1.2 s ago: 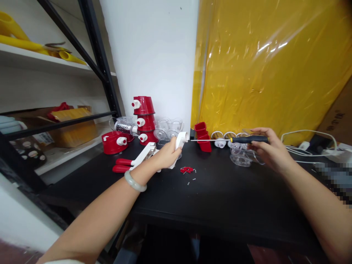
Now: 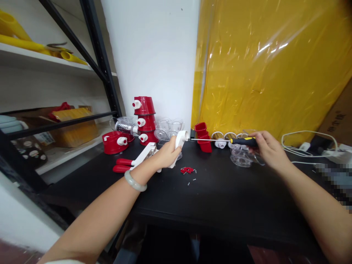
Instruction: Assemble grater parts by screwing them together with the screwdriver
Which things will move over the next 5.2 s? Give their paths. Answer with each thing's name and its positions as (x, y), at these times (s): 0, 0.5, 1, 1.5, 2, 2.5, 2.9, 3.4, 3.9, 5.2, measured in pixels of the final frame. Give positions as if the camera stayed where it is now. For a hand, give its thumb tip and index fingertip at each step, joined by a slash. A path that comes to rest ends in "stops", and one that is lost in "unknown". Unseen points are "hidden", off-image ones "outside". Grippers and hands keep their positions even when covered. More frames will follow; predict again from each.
black and yellow screwdriver: (232, 141) (231, 140) (230, 143) (229, 145) (227, 153) (228, 154) (228, 154) (228, 153) (228, 155) (230, 151)
left hand: (180, 146)/(179, 145) (180, 145)/(178, 144) (179, 144)/(179, 138) (179, 144)/(179, 135) (181, 146)/(180, 137) (181, 149)/(180, 139) (180, 149)/(180, 139) (180, 149)/(180, 139) (180, 149)/(181, 139) (181, 153)/(183, 145)

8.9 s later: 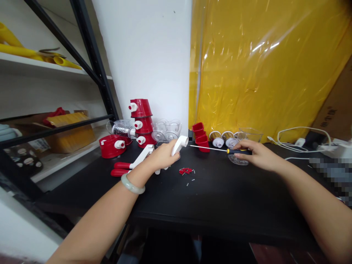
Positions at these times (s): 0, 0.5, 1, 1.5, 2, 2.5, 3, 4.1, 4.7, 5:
black and yellow screwdriver: (228, 151) (229, 150) (228, 152) (228, 151) (229, 151) (227, 155) (226, 158) (231, 143) (229, 146) (229, 146)
left hand: (178, 154)/(179, 145) (178, 154)/(180, 145) (178, 154)/(180, 145) (179, 154)/(180, 146) (178, 154)/(180, 145) (183, 159)/(181, 143) (182, 158)/(183, 148) (182, 151)/(180, 147) (182, 146)/(179, 146) (182, 147)/(178, 147)
right hand: (234, 155)/(233, 152) (235, 154)/(234, 151) (234, 156)/(233, 153) (234, 155)/(233, 152) (235, 155)/(234, 152) (232, 159)/(232, 157) (232, 161)/(230, 159) (237, 149)/(236, 146) (236, 151)/(233, 146) (237, 151)/(233, 146)

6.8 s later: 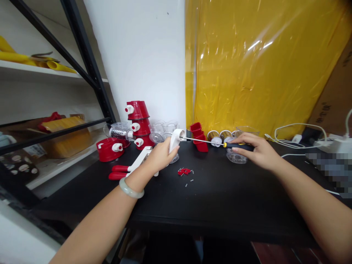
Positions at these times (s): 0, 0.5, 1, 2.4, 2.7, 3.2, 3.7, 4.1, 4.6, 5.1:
black and yellow screwdriver: (225, 145) (224, 147) (226, 142) (223, 140) (222, 139) (222, 138) (222, 140) (223, 140) (224, 138) (222, 137)
right hand: (233, 150)/(230, 145) (231, 152)/(227, 147) (241, 138)/(237, 138) (243, 135)/(246, 136) (240, 141)/(243, 133) (242, 139)/(246, 129) (242, 136)/(241, 132) (249, 131)/(240, 133) (255, 127)/(242, 132) (251, 128)/(242, 129)

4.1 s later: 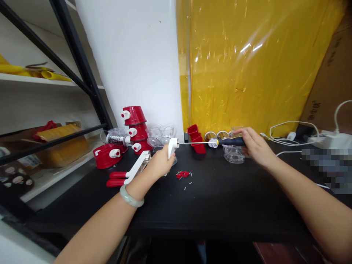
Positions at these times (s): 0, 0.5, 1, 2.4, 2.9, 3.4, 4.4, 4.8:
right hand: (243, 131)/(235, 134) (249, 127)/(237, 133) (245, 129)/(237, 130) (238, 137)/(238, 128) (240, 137)/(239, 129) (239, 137)/(239, 129) (244, 133)/(239, 131) (236, 137)/(242, 128)

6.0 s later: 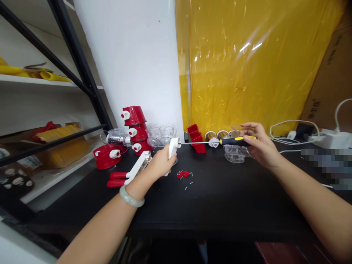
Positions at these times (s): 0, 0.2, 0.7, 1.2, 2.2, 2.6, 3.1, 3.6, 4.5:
right hand: (244, 136)/(244, 128) (247, 128)/(240, 131) (247, 128)/(241, 132) (242, 130)/(239, 132) (239, 135)/(238, 132) (239, 134)/(237, 133) (241, 134)/(240, 128) stops

